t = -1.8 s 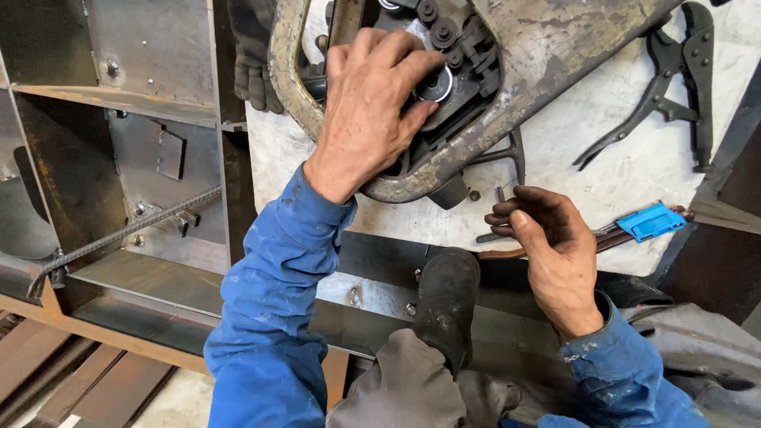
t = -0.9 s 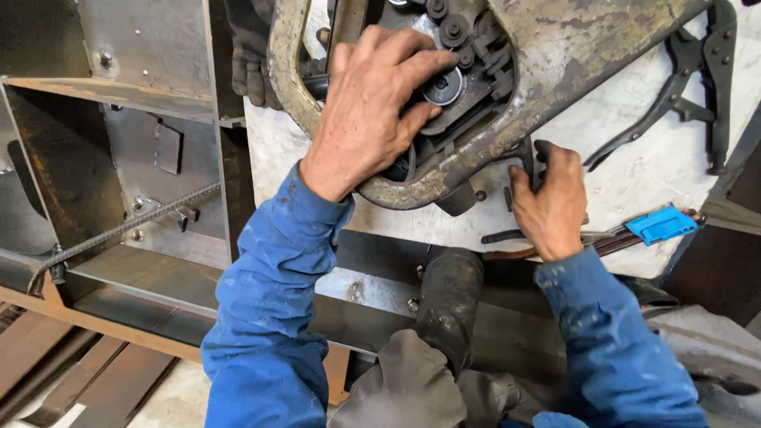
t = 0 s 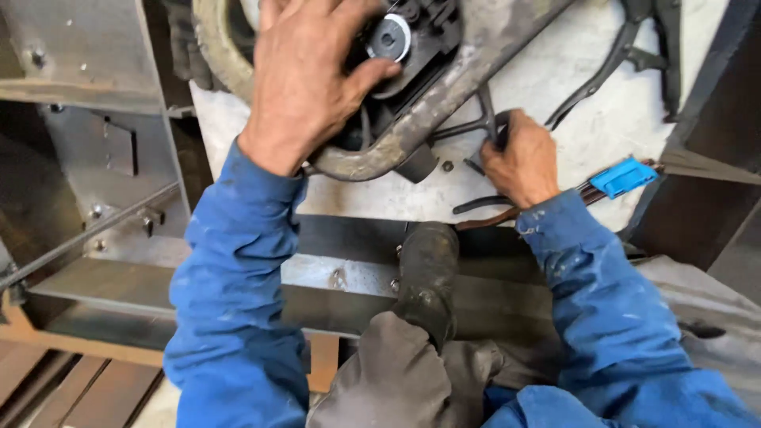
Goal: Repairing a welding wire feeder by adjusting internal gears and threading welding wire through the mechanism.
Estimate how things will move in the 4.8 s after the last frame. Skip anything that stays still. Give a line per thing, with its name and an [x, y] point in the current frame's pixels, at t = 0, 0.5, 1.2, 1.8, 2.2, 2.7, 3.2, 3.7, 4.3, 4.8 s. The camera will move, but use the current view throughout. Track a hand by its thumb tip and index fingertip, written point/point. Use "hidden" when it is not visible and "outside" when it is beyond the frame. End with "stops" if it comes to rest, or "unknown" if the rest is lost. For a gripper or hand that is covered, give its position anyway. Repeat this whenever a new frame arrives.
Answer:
round silver drive roller: [389, 38] [382, 44] [373, 51] [375, 50] [374, 50] [374, 54] [371, 50] [372, 52] [372, 52] [352, 17]
metal chipping hammer: [449, 131] [450, 192] [300, 321] [344, 323] hidden [179, 191] [279, 185] [133, 223] [355, 183] [614, 117]
right hand: [490, 139]/[504, 129] [517, 216]/[526, 202] [481, 322]/[453, 251] [467, 254]/[454, 225] [424, 292]/[414, 240] [524, 66]/[526, 34] [623, 97]/[596, 70] [508, 86]/[547, 69] [668, 156]/[633, 111] outside

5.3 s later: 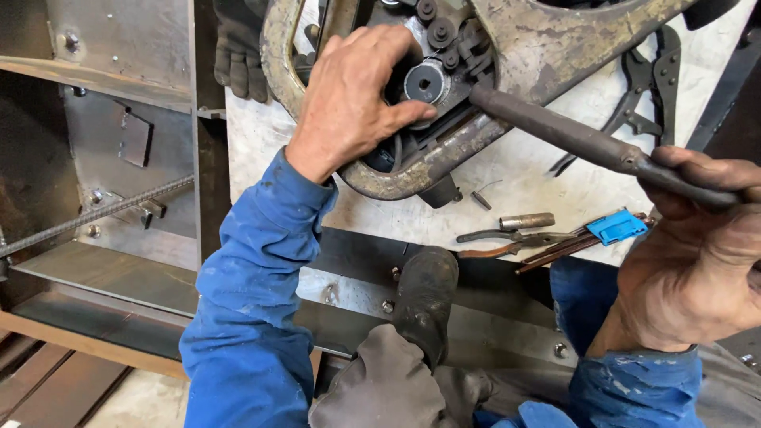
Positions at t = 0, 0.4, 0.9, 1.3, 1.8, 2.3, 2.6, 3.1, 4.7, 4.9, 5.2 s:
round silver drive roller: [424, 83] [426, 84] [421, 88] [422, 88] [424, 90] [418, 89] [418, 89] [413, 86] [424, 97] stops
metal chipping hammer: [636, 163] [637, 164] [572, 127] [557, 117] [535, 137] [565, 122] [618, 135] [667, 170] hidden hidden [554, 93]
left hand: [432, 116]/[412, 47] [430, 116]/[417, 53] [427, 117]/[411, 57] [431, 120]/[393, 71] [397, 99]/[393, 65] [394, 100]/[397, 49] [421, 108]/[415, 49] [417, 112]/[416, 56] [430, 120]/[406, 71] [431, 120]/[400, 75] [433, 121]/[398, 80]
right hand: outside/[749, 148] [642, 186]/[634, 174] [662, 137]/[659, 122] [594, 140]/[607, 128] [576, 158]/[604, 140] [641, 125]/[639, 113] [747, 144]/[712, 124] outside/[733, 213] unknown

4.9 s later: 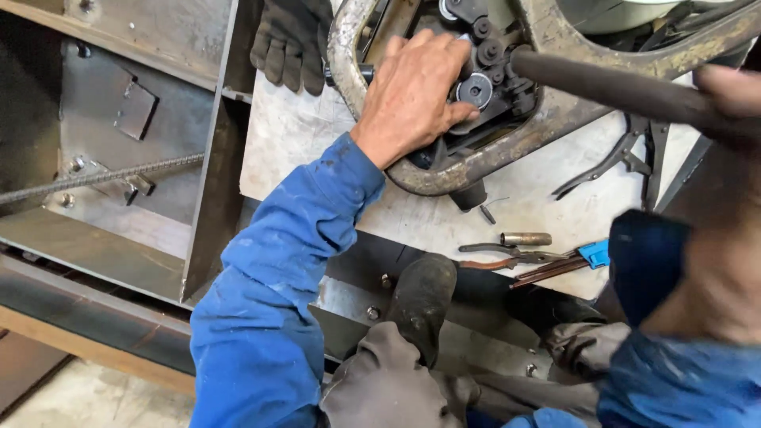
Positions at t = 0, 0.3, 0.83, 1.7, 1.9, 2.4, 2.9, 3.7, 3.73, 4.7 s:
round silver drive roller: [474, 90] [468, 96] [467, 98] [471, 97] [468, 96] [492, 74] [505, 85] [483, 87] [482, 90] [468, 96]
metal chipping hammer: hidden [633, 91] [618, 110] [617, 121] [644, 118] [715, 184] [678, 194] [638, 148] [637, 147] [623, 126]
left hand: [475, 116]/[459, 67] [475, 118]/[453, 73] [468, 120]/[466, 69] [467, 118]/[464, 63] [467, 121]/[466, 67] [471, 105]/[468, 49] [470, 120]/[484, 63] [470, 122]/[468, 60] [469, 120]/[466, 63] [466, 120]/[464, 64]

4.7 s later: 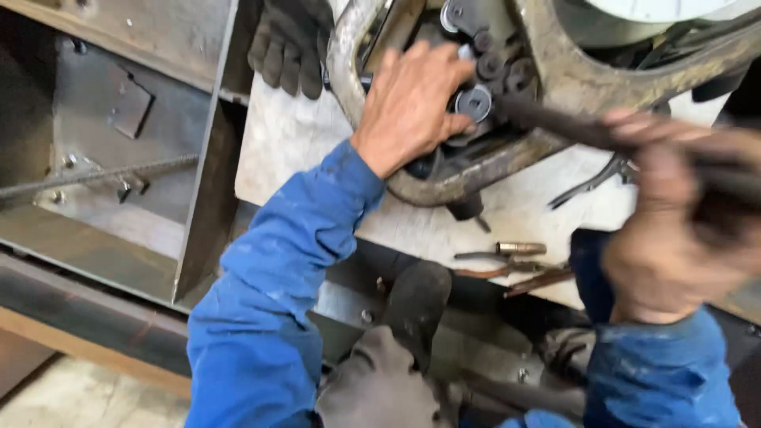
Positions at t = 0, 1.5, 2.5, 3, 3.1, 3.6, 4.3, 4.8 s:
welding wire feeder with worn metal frame: [535, 77] [535, 77] [535, 77] [535, 77] [535, 77] [535, 77] [535, 77] [517, 81]
round silver drive roller: [473, 103] [464, 115] [458, 127] [463, 108] [464, 107] [466, 105] [466, 105] hidden
metal chipping hammer: [636, 143] [608, 136] [582, 136] [561, 206] [559, 212] [553, 232] [529, 254] [529, 254]
black tension adjustment knob: [351, 82] [351, 82] [351, 82] hidden hidden hidden [348, 87] [341, 99]
left hand: [470, 126]/[469, 69] [467, 133]/[460, 77] [458, 137]/[444, 88] [466, 124]/[442, 98] [468, 120]/[436, 103] [362, 44]/[350, 73] [328, 84]/[334, 76] [345, 105]/[337, 80]
right hand: [625, 143]/[653, 154] [604, 118]/[639, 126] [570, 108]/[608, 110] unknown

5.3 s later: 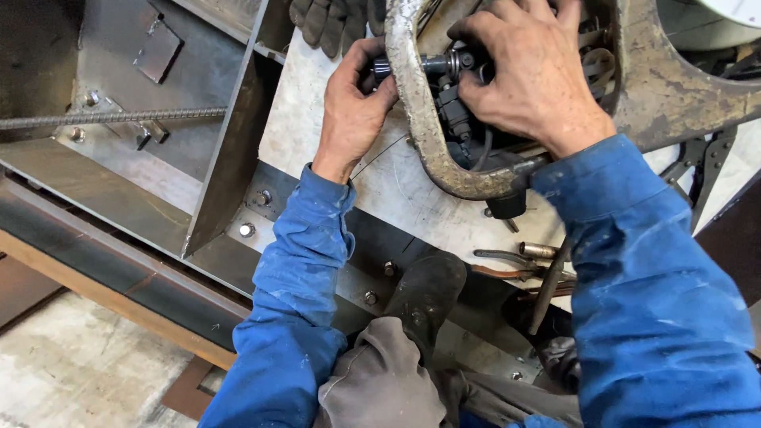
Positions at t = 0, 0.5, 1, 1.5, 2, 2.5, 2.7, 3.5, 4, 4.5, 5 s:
welding wire feeder with worn metal frame: [583, 77] [574, 80] [571, 81] [569, 81] [571, 84] [569, 77] [566, 72] [575, 72] [578, 71] [602, 59] [583, 66]
black tension adjustment knob: [392, 68] [384, 71] [380, 76] [381, 79] [384, 80] [377, 74] [373, 73] [377, 43] [422, 3] outside [615, 129]
left hand: [399, 77]/[395, 45] [391, 79]/[388, 50] [403, 88]/[392, 49] [375, 50]/[384, 75] [382, 67]/[387, 90] [394, 82]/[390, 60] [392, 81]/[386, 57] [383, 57]/[369, 27] outside outside outside
right hand: [472, 76]/[467, 35] [461, 74]/[472, 34] [461, 78]/[463, 31] [457, 88]/[464, 32] [455, 89]/[470, 39] [455, 78]/[474, 45] [454, 75]/[473, 48] [438, 75]/[457, 45] [426, 73]/[455, 23] outside [576, 62]/[638, 43]

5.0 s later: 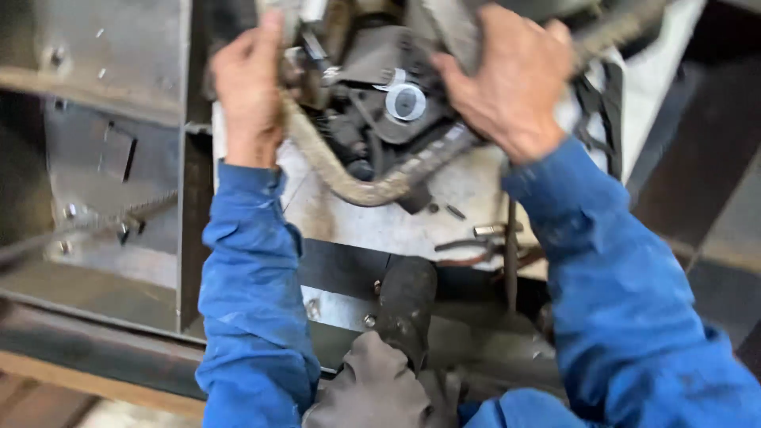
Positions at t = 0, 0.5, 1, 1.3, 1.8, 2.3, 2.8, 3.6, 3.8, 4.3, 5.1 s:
welding wire feeder with worn metal frame: [446, 71] [464, 55] [471, 58] [473, 66] [493, 104] [508, 111] [489, 114] [404, 126] [402, 126] [406, 129] [410, 132]
thin welding wire: [275, 199] [275, 199] [275, 199] [275, 199] [275, 199] [275, 199] [275, 199] [268, 206] [267, 203] [262, 218] [301, 159]
left hand: [275, 22]/[293, 51] [369, 9]/[350, 19] [452, 190]/[430, 172] [442, 200]/[417, 182] [440, 196]/[396, 125] [432, 194]/[392, 121] [416, 198]/[394, 125] [350, 157]/[349, 149] [355, 158]/[353, 149] [336, 160]/[339, 153] [345, 144]/[352, 147]
right hand: [442, 68]/[484, 38] [512, 44]/[558, 26] [491, 113]/[535, 89] [484, 147]/[495, 123] [526, 256]/[546, 210] [483, 247]/[482, 215] [476, 214]/[476, 190] [404, 185]/[378, 112] [403, 185]/[388, 111] [413, 174]/[391, 113] [425, 174]/[393, 117]

